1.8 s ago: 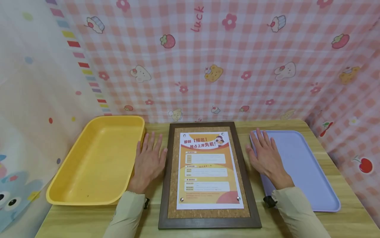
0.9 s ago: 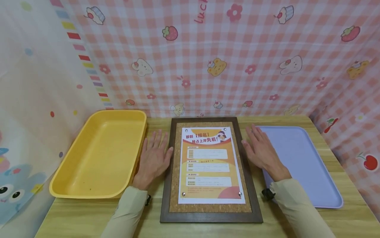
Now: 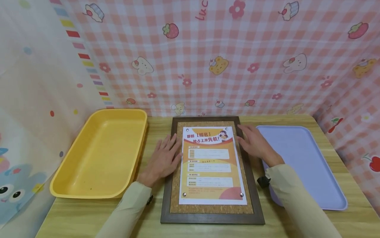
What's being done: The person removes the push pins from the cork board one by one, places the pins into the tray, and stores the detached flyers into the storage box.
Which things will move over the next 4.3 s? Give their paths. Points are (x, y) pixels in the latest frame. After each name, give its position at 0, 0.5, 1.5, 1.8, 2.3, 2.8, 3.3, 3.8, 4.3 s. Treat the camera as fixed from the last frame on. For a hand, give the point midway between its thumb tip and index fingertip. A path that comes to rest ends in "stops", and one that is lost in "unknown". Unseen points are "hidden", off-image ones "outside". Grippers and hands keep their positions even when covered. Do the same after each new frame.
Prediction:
left hand: (181, 145) (188, 147) (191, 148) unknown
right hand: (235, 131) (230, 130) (225, 128) stops

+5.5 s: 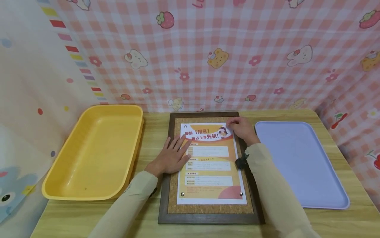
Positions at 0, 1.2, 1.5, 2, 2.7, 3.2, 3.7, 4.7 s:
silver push pin: (227, 125) (227, 125) (233, 124) (244, 125) (258, 124) (262, 126) hidden hidden
right hand: (225, 124) (225, 123) (230, 123) (241, 123) (253, 123) (257, 125) (260, 129) (258, 130)

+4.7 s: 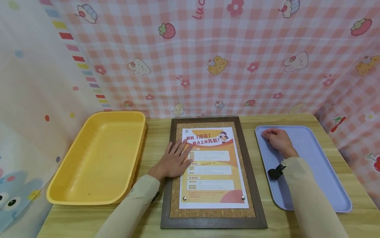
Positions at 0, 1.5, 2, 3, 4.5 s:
right hand: (258, 133) (252, 133) (247, 141) (236, 164) (235, 189)

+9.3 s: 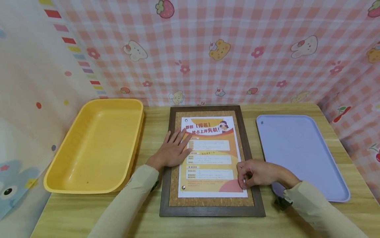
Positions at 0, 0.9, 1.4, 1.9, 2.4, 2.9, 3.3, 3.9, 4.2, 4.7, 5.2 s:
silver push pin: (243, 188) (243, 188) (243, 188) (244, 188) (241, 184) (240, 183) (240, 181) (239, 180) (239, 177) (242, 171) (250, 161)
right hand: (238, 184) (239, 184) (239, 184) (240, 186) (238, 181) (237, 179) (237, 178) (237, 176) (237, 174) (239, 167) (246, 157)

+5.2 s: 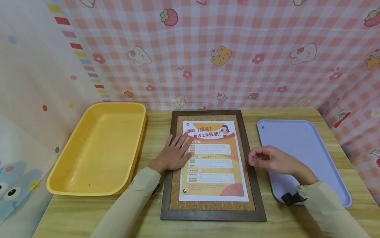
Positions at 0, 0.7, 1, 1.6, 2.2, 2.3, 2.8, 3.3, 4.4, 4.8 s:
silver push pin: (251, 165) (254, 156) (257, 152) (263, 142) (266, 136) (266, 135) stops
right hand: (247, 161) (252, 154) (254, 150) (260, 141) (263, 136) (263, 135) (264, 133) (264, 132) stops

